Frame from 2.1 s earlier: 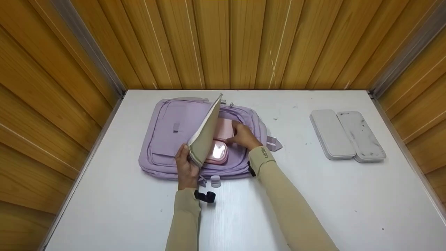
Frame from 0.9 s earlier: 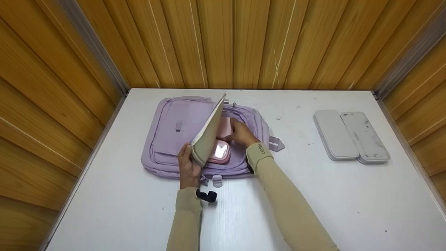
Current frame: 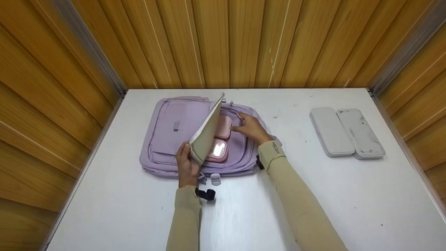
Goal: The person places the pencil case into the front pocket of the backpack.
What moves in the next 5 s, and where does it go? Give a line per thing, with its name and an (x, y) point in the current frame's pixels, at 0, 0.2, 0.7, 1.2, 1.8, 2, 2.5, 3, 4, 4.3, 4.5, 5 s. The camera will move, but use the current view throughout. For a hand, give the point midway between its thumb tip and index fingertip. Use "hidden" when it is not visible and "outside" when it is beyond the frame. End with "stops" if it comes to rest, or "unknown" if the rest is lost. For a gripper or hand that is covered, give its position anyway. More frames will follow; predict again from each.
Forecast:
plain white pencil case: (332, 131) (332, 131) (332, 131) (332, 131) (332, 131) (332, 131) (332, 131) (331, 131) (327, 131) (324, 131) (322, 131) (319, 130)
right hand: (239, 122) (249, 118) (275, 112) (302, 114) (332, 127) (338, 132) (344, 142) (343, 146) (339, 146) (338, 147) (337, 147) (333, 147)

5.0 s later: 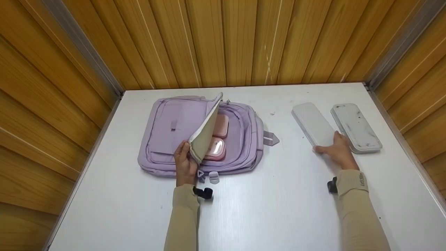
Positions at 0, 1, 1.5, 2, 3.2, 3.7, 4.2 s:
plain white pencil case: (314, 125) (304, 125) (301, 121) (291, 118) (254, 123) (245, 125) (237, 126)
right hand: (330, 142) (321, 141) (320, 136) (313, 131) (280, 131) (270, 130) (260, 130)

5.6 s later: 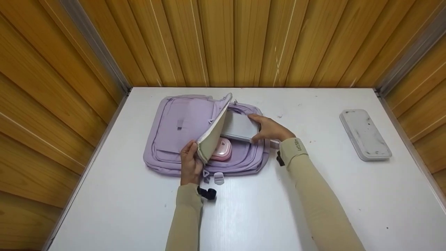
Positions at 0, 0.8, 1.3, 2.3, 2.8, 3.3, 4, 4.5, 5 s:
plain white pencil case: (239, 126) (240, 127) (239, 126) (237, 124) (235, 123) (233, 122) stops
right hand: (253, 130) (259, 131) (257, 130) (252, 127) (249, 126) (245, 125) (240, 124) (238, 124) (241, 122)

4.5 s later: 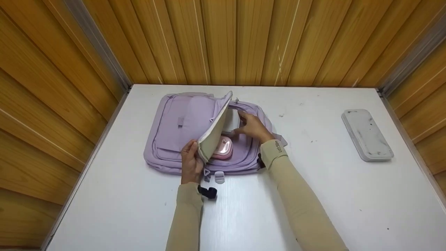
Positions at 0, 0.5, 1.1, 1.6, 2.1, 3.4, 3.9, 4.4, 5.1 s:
right hand: (239, 123) (242, 121) (261, 116) (292, 115) (322, 120) (374, 141) (376, 147) (380, 148) (373, 149)

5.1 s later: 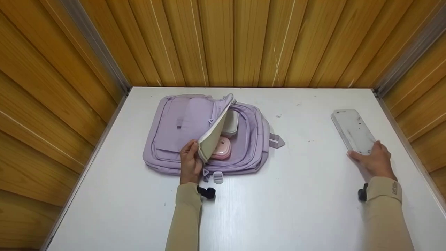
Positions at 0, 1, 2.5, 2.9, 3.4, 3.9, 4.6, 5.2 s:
scuffed white pencil case: (356, 132) (333, 133) (308, 126) (300, 126) (285, 130) (268, 137) (252, 145) (249, 147)
right hand: (369, 148) (348, 148) (327, 140) (320, 139) (308, 140) (293, 145) (278, 149) (274, 152)

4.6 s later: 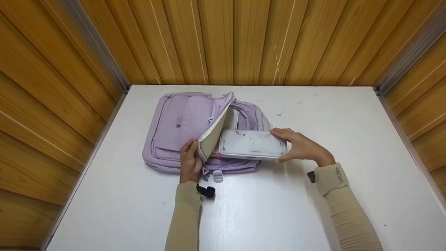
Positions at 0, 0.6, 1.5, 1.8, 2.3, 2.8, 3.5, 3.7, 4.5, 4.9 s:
scuffed white pencil case: (252, 144) (249, 146) (244, 145) (242, 145) (240, 145) (239, 144) stops
left hand: (200, 143) (202, 141) (205, 138) stops
right hand: (278, 148) (274, 150) (269, 150) (265, 149) (261, 149) (259, 148) (251, 147) (251, 146) (261, 145) (260, 145)

